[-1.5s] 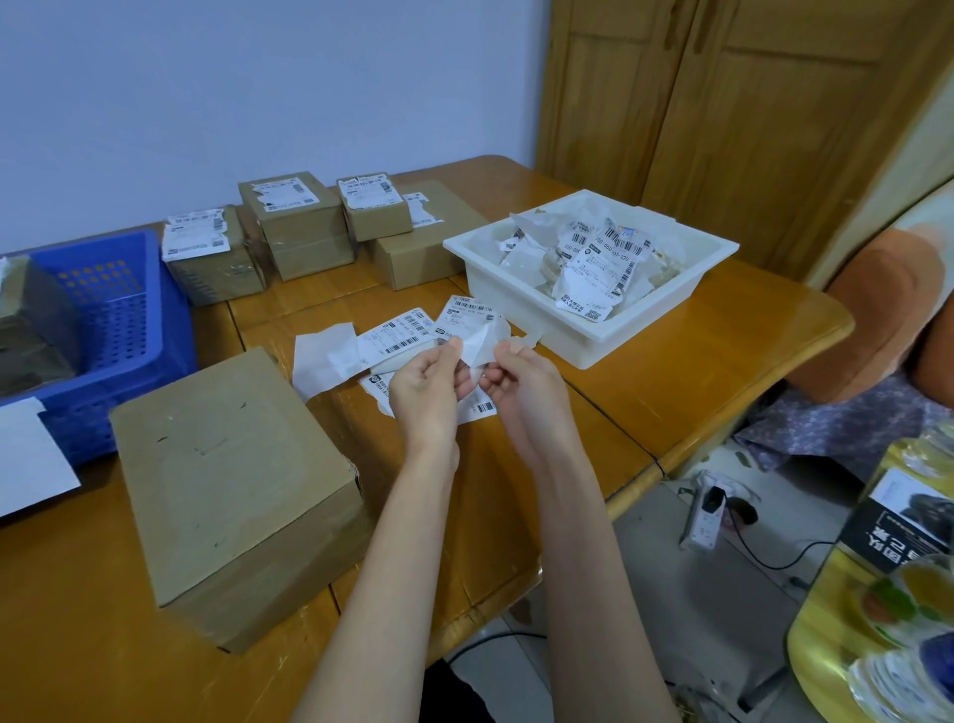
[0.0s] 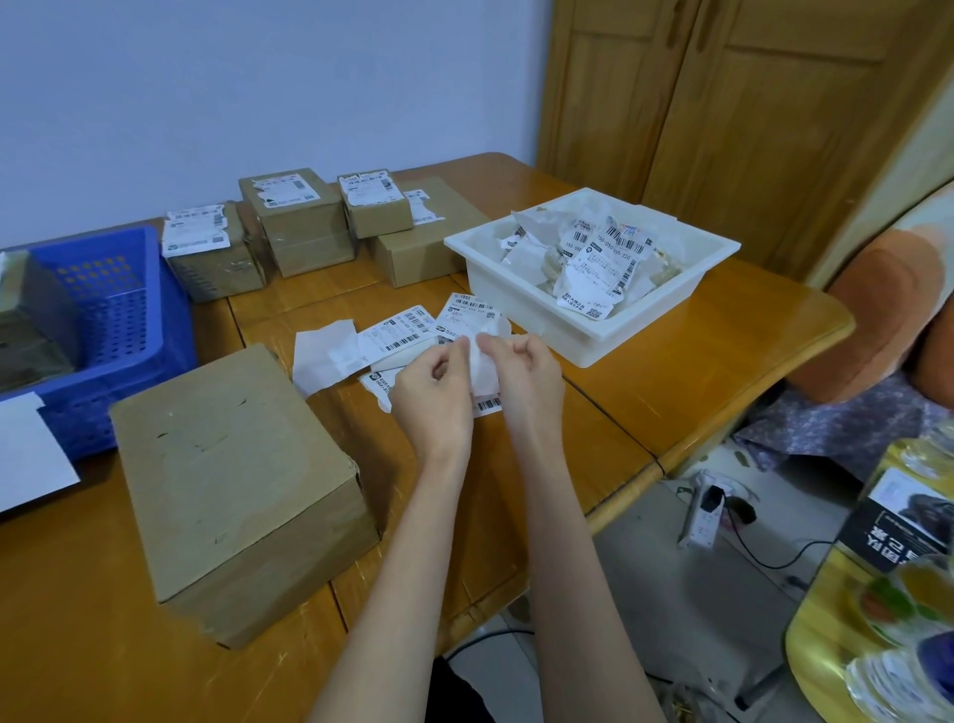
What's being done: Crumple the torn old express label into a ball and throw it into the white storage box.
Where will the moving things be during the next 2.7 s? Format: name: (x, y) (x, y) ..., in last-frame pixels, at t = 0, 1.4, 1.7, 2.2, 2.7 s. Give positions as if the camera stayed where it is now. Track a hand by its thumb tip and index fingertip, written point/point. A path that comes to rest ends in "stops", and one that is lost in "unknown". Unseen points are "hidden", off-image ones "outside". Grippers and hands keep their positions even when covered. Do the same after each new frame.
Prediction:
white printed express label: (477, 365) (471, 362) (463, 359) (469, 339) (476, 334)
translucent label backing paper: (484, 365) (483, 359) (482, 356) (493, 333) (496, 327)
left hand: (458, 337)/(473, 362) (450, 334)/(467, 364) (435, 338)/(434, 347) (389, 316)/(453, 324) (455, 326)/(489, 352)
right hand: (482, 339)/(490, 358) (506, 335)/(495, 350) (495, 347)/(482, 360) (486, 348)/(480, 365) (491, 335)/(476, 356)

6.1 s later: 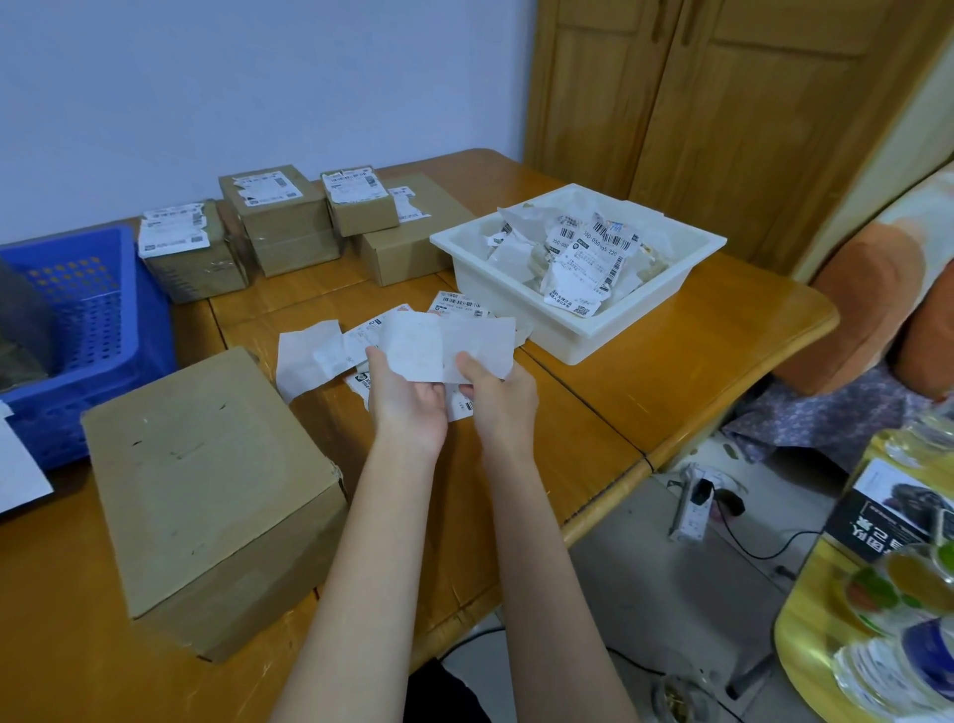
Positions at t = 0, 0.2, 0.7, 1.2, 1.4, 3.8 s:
translucent label backing paper: hidden (482, 343) (493, 343) (500, 340) (496, 333) (499, 358)

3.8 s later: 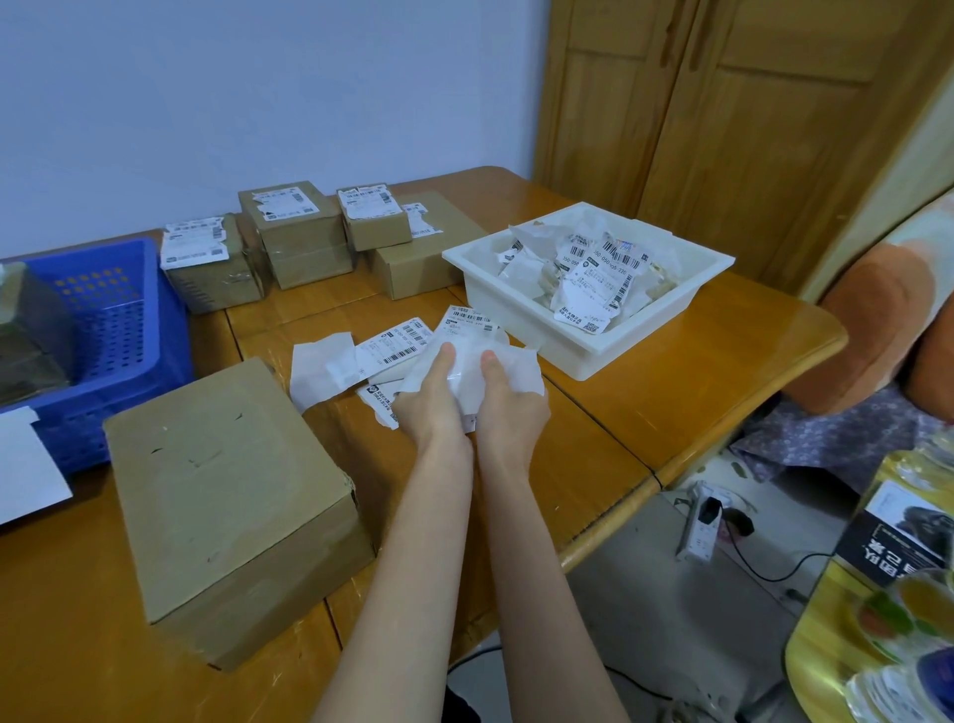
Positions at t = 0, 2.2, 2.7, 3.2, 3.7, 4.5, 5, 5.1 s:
white printed express label: (443, 368) (424, 375) (424, 369) (431, 378) (429, 379) (417, 377) stops
translucent label backing paper: (508, 373) (510, 347) (519, 349) (521, 361) (524, 373) (510, 360) stops
left hand: (456, 349)/(431, 364) (418, 358)/(408, 368) (433, 340)/(419, 353) (422, 360)/(415, 368) (416, 363)/(410, 368) (399, 360)/(402, 370) (406, 371)/(405, 378) (406, 372)/(403, 378)
right hand: (488, 347)/(488, 378) (493, 365)/(503, 389) (464, 343)/(488, 350) (482, 352)/(492, 380) (497, 354)/(505, 374) (471, 361)/(486, 384) (482, 369)/(504, 382) (482, 368)/(505, 381)

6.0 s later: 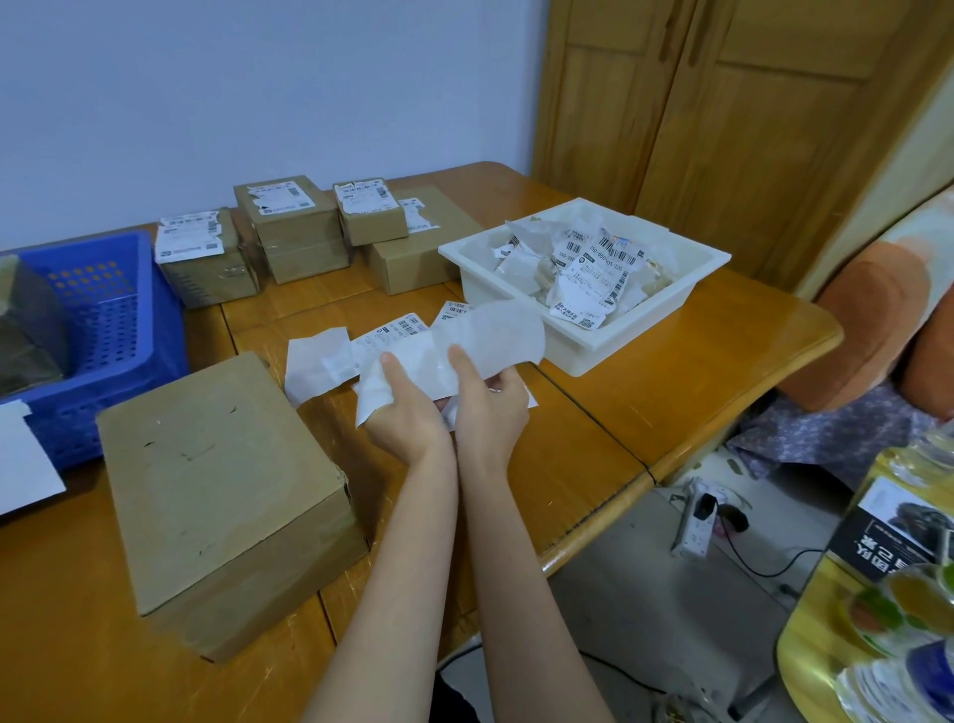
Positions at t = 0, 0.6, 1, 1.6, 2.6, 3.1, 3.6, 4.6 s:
white printed express label: (404, 373) (412, 372) (419, 377) (422, 375) (421, 379) (421, 383) (412, 366) (405, 380)
translucent label backing paper: (493, 337) (508, 339) (514, 344) (521, 337) (517, 360) (518, 363) (503, 344) (509, 346)
left hand: (387, 354)/(392, 367) (394, 358)/(396, 369) (407, 365)/(403, 374) (405, 364)/(406, 373) (396, 366)/(386, 374) (396, 368)/(392, 377) (388, 351)/(393, 363) (378, 365)/(385, 374)
right hand: (453, 345)/(462, 355) (475, 358)/(488, 360) (485, 364)/(494, 369) (491, 364)/(496, 395) (488, 364)/(512, 360) (488, 369)/(512, 367) (487, 345)/(503, 367) (486, 372)/(487, 380)

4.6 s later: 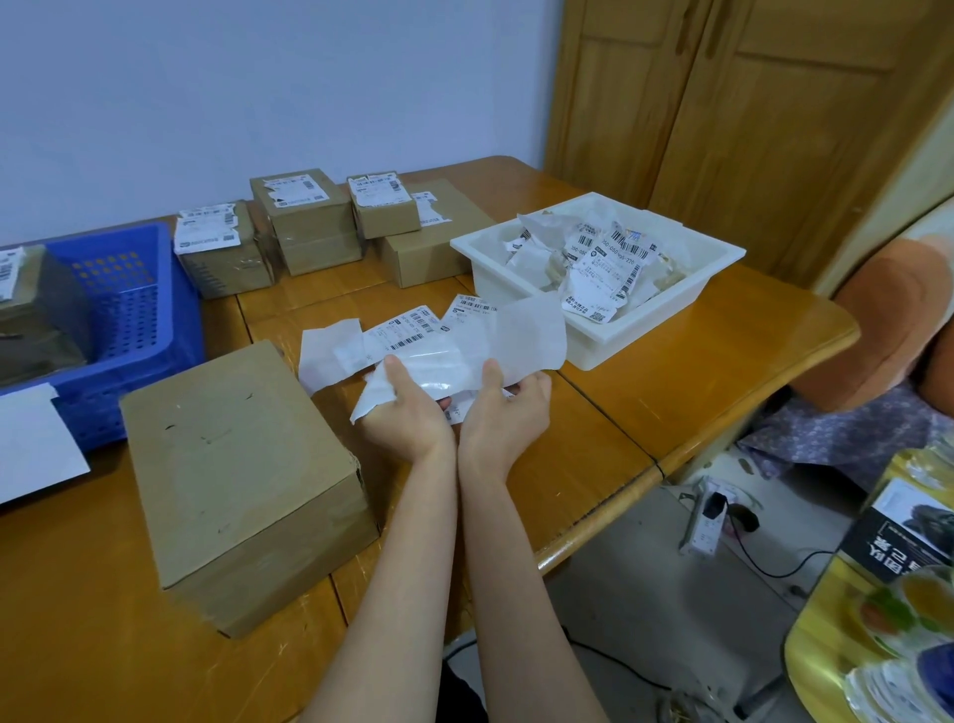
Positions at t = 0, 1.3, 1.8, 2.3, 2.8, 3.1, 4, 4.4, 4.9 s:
white printed express label: (416, 371) (431, 355) (431, 353) (431, 352) (437, 353) (439, 345) (503, 330) (511, 341) (496, 345)
translucent label backing paper: (519, 338) hidden hidden (541, 313) (549, 317) (540, 310) (607, 221) (594, 223) (577, 252)
left hand: (389, 355)/(396, 364) (416, 331)/(411, 339) unknown

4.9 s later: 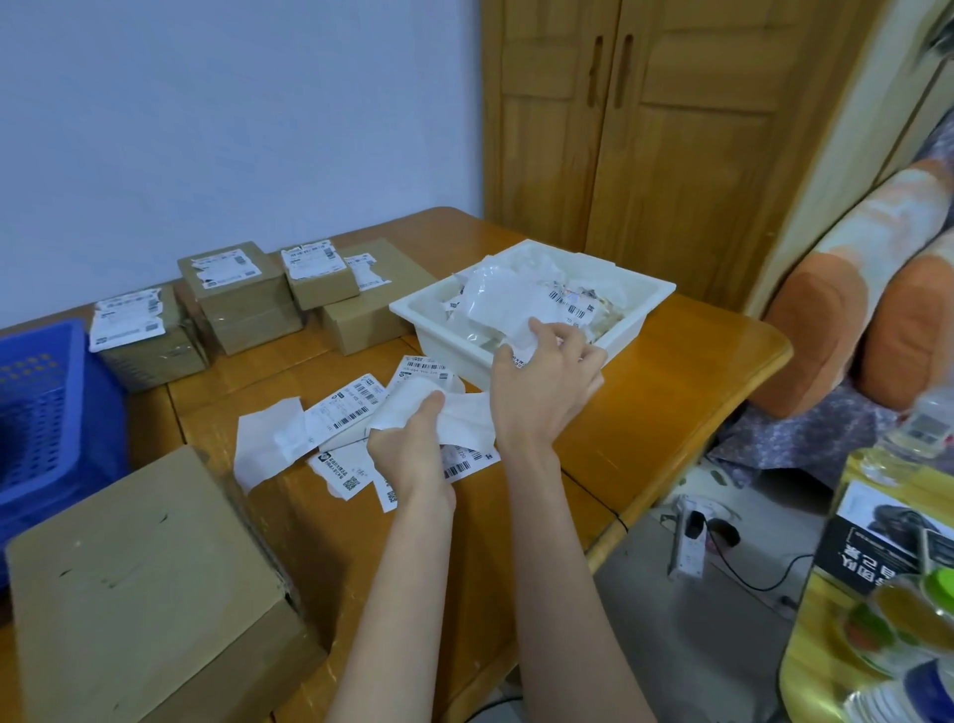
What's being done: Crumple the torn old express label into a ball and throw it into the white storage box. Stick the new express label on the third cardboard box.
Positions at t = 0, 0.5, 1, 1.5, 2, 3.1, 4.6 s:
white printed express label: (441, 413) (438, 409) (423, 383) (414, 395) (417, 403) (389, 383) (140, 568)
left hand: (443, 395)/(413, 395) (441, 385)/(414, 391) (457, 376)/(407, 415) (450, 390)/(409, 399) (456, 408)/(394, 379) (357, 376)/(348, 380) (115, 538)/(86, 545)
right hand: (509, 340)/(537, 314) (505, 339)/(518, 324) (450, 344)/(458, 402) (447, 363)/(447, 396) (440, 376)/(436, 405) (470, 376)/(423, 385) (136, 511)/(129, 510)

